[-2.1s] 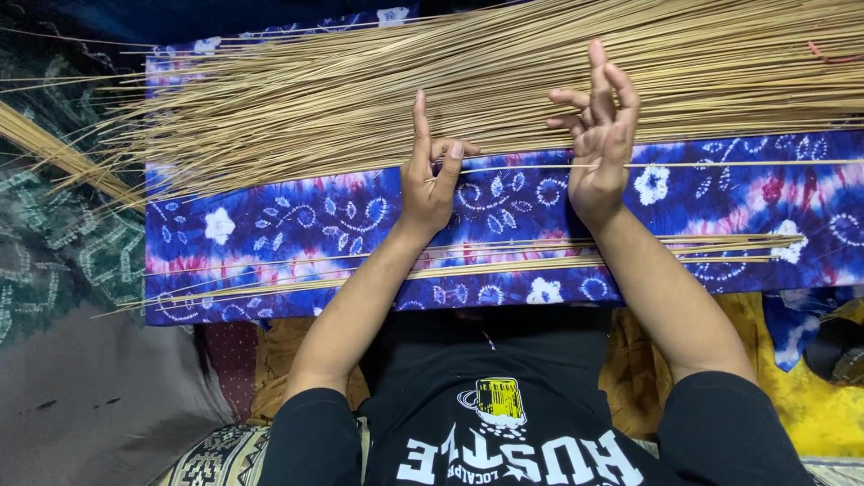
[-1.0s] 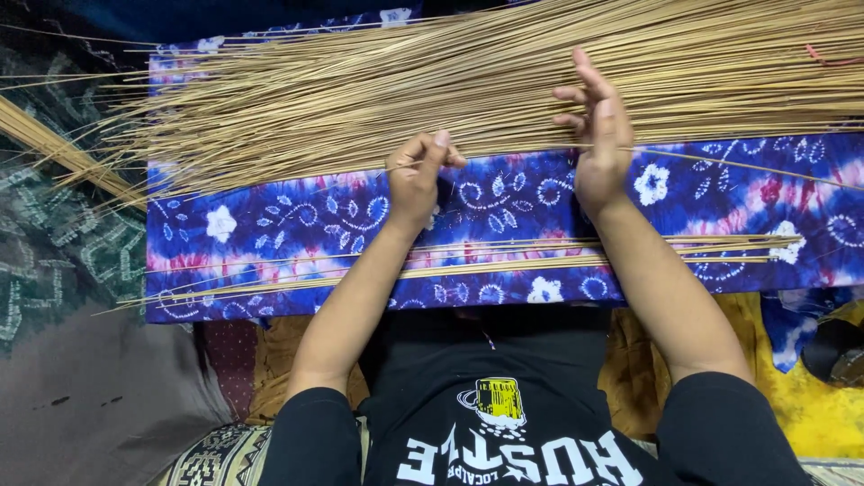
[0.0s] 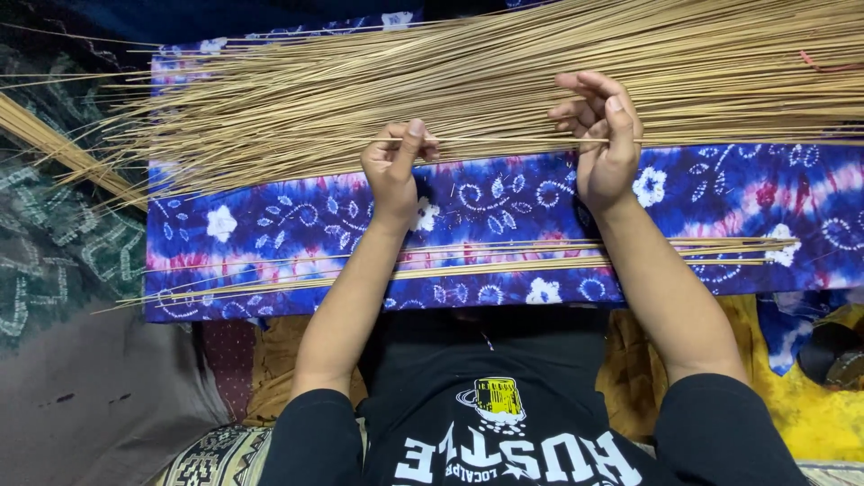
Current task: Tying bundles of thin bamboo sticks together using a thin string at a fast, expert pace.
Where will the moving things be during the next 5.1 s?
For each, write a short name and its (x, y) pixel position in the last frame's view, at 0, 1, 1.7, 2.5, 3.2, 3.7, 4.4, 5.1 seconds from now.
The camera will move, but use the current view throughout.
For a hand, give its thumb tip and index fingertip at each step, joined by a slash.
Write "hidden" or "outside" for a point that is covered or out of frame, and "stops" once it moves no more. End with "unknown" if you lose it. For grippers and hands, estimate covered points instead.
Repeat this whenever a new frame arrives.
single thin bamboo stick: (513, 140) (466, 100) (472, 212) (491, 209) (505, 183) (480, 206) (484, 251) (460, 255)
left hand: (417, 126)/(428, 140) (229, 92)/(239, 93) (193, 201)/(213, 196) (209, 217)/(217, 207) (333, 161)/(322, 152) (277, 204)/(269, 197) (219, 267)/(223, 267) (248, 269)/(262, 287)
right hand: (613, 102)/(581, 80) (704, 64)/(696, 55) (706, 161)/(709, 159) (729, 197)/(730, 189) (741, 202)/(722, 193) (727, 206)/(713, 200) (674, 216)/(787, 222) (628, 248)/(631, 243)

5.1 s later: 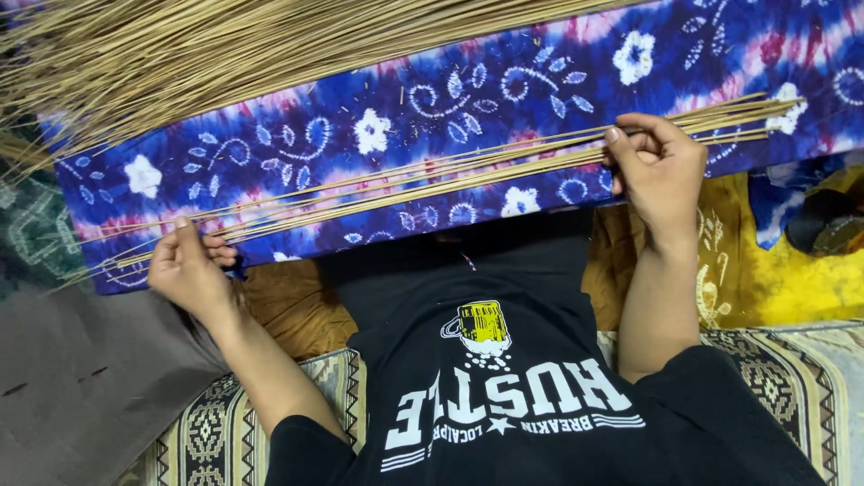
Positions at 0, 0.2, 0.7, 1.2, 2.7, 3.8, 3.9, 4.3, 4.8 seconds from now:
small bundle of bamboo sticks: (452, 178) (452, 178) (441, 177) (439, 181) (447, 214) (271, 122) (248, 37) outside outside
left hand: (181, 219)/(205, 236) (235, 211)/(230, 219) (291, 203)/(287, 203) (340, 199)/(335, 203) (393, 231)/(384, 230) (211, 194)/(184, 180) (243, 163)/(125, 195) (490, 140)/(448, 54) (445, 106)/(432, 121)
right hand: (610, 130)/(613, 123) (592, 141)/(612, 105) (546, 157)/(531, 129) (542, 175)/(535, 163) (499, 208)/(503, 203) (538, 161)/(538, 159) (526, 139)/(518, 152) outside/(407, 37) (356, 59)/(386, 72)

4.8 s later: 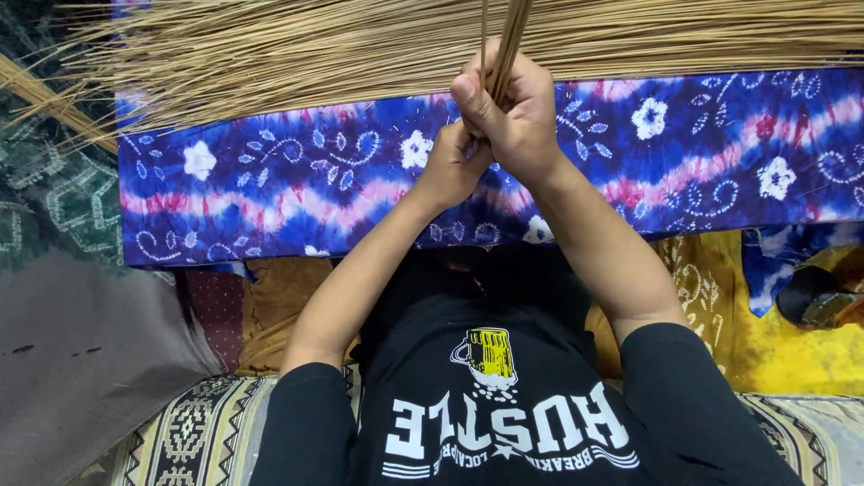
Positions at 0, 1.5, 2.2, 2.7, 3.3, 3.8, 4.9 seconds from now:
small bundle of bamboo sticks: (513, 34) outside (369, 85) (427, 170) (473, 179) (495, 177) (453, 157)
left hand: (494, 142)/(481, 153) (496, 131)/(481, 12) outside/(202, 86) (259, 134)/(298, 175) (437, 204)/(431, 162) (360, 176)/(374, 190) (313, 161)/(331, 154)
right hand: (455, 82)/(470, 98) (533, 36)/(537, 102) (555, 145)/(546, 168) (550, 172)/(578, 174) (565, 165)/(591, 174) (601, 170)/(608, 164) (580, 148)/(574, 139)

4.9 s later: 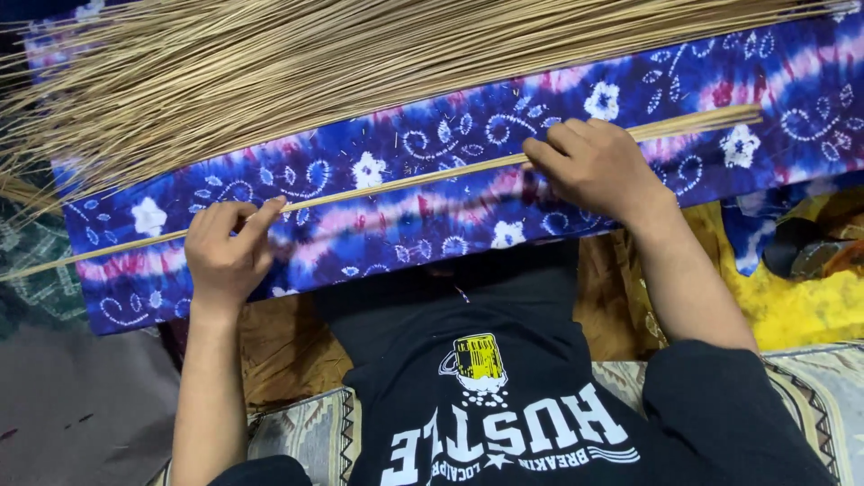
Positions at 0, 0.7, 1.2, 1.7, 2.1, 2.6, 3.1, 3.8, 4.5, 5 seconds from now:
small bundle of bamboo sticks: (405, 184) (360, 206) (299, 239) (296, 249) (294, 249) (260, 260) (439, 179) (431, 217) (412, 208) (414, 208)
left hand: (262, 211)/(280, 200) (333, 220)/(311, 229) (435, 205)/(398, 214) (433, 203)/(415, 210) (442, 208)/(427, 214) (439, 213)/(433, 209) (341, 211)/(328, 214) (352, 235)/(351, 231) (341, 227)/(347, 224) (346, 223)/(350, 215)
right hand: (533, 155)/(527, 145) (521, 157)/(544, 150) (657, 123)/(589, 65) (668, 103)/(618, 2) (632, 117)/(579, 15) (465, 212)/(457, 154) (677, 134)/(687, 132) (500, 194)/(485, 190) (508, 186)/(479, 181) (497, 190)/(479, 183)

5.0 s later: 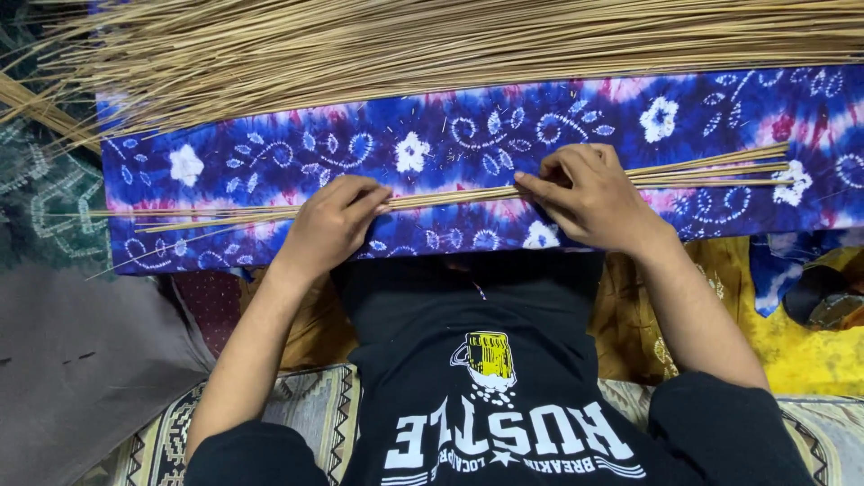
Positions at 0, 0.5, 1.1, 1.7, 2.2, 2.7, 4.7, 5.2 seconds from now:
left hand: (384, 202)/(390, 194) (448, 56)/(446, 36) (410, 49)/(423, 27) (264, 9)/outside (425, 57)/(428, 25) (407, 44)/(410, 32) (389, 32)/(393, 16) (379, 35)/(382, 13)
right hand: (540, 192)/(524, 182) (534, 41)/(529, 22) (555, 18)/(535, 13) (646, 4)/outside (560, 15)/outside outside unknown

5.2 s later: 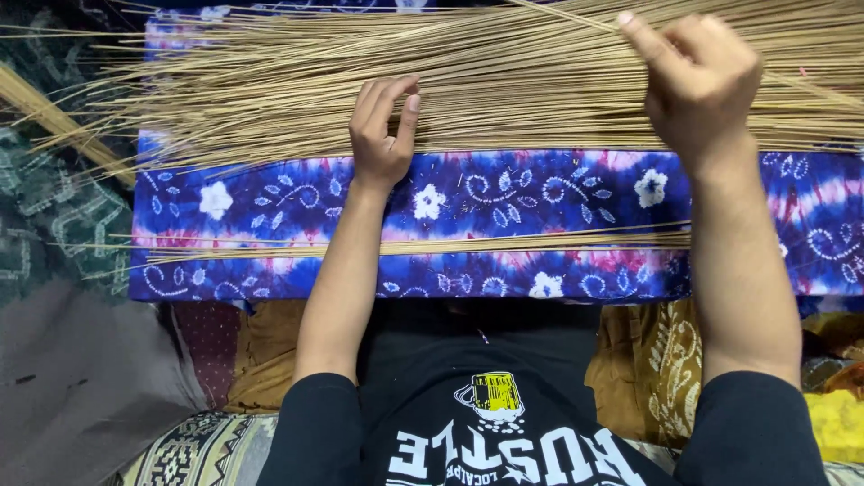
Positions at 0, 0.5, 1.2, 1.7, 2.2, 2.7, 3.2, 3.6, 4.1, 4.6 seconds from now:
single thin bamboo stick: (607, 27) (409, 83) (326, 99) (410, 98) (431, 103) (408, 111) (401, 121) (388, 123) (365, 91) (394, 68)
left hand: (416, 100)/(418, 83) (410, 127)/(426, 81) (331, 112)/(350, 98) (423, 140)/(445, 126) (464, 194)/(478, 183) (448, 191)/(461, 179) (433, 189)/(447, 181) (440, 197)/(440, 181) (451, 201)/(450, 193) (457, 208)/(449, 196)
right hand: (682, 41)/(625, 15) (547, 149)/(495, 109) (515, 239)/(503, 223) (472, 250)/(455, 246) (478, 223)/(463, 215) (470, 235)/(464, 226) (460, 252)/(460, 227) (471, 243)/(470, 237) (477, 236)/(480, 239) (474, 243)/(461, 245)

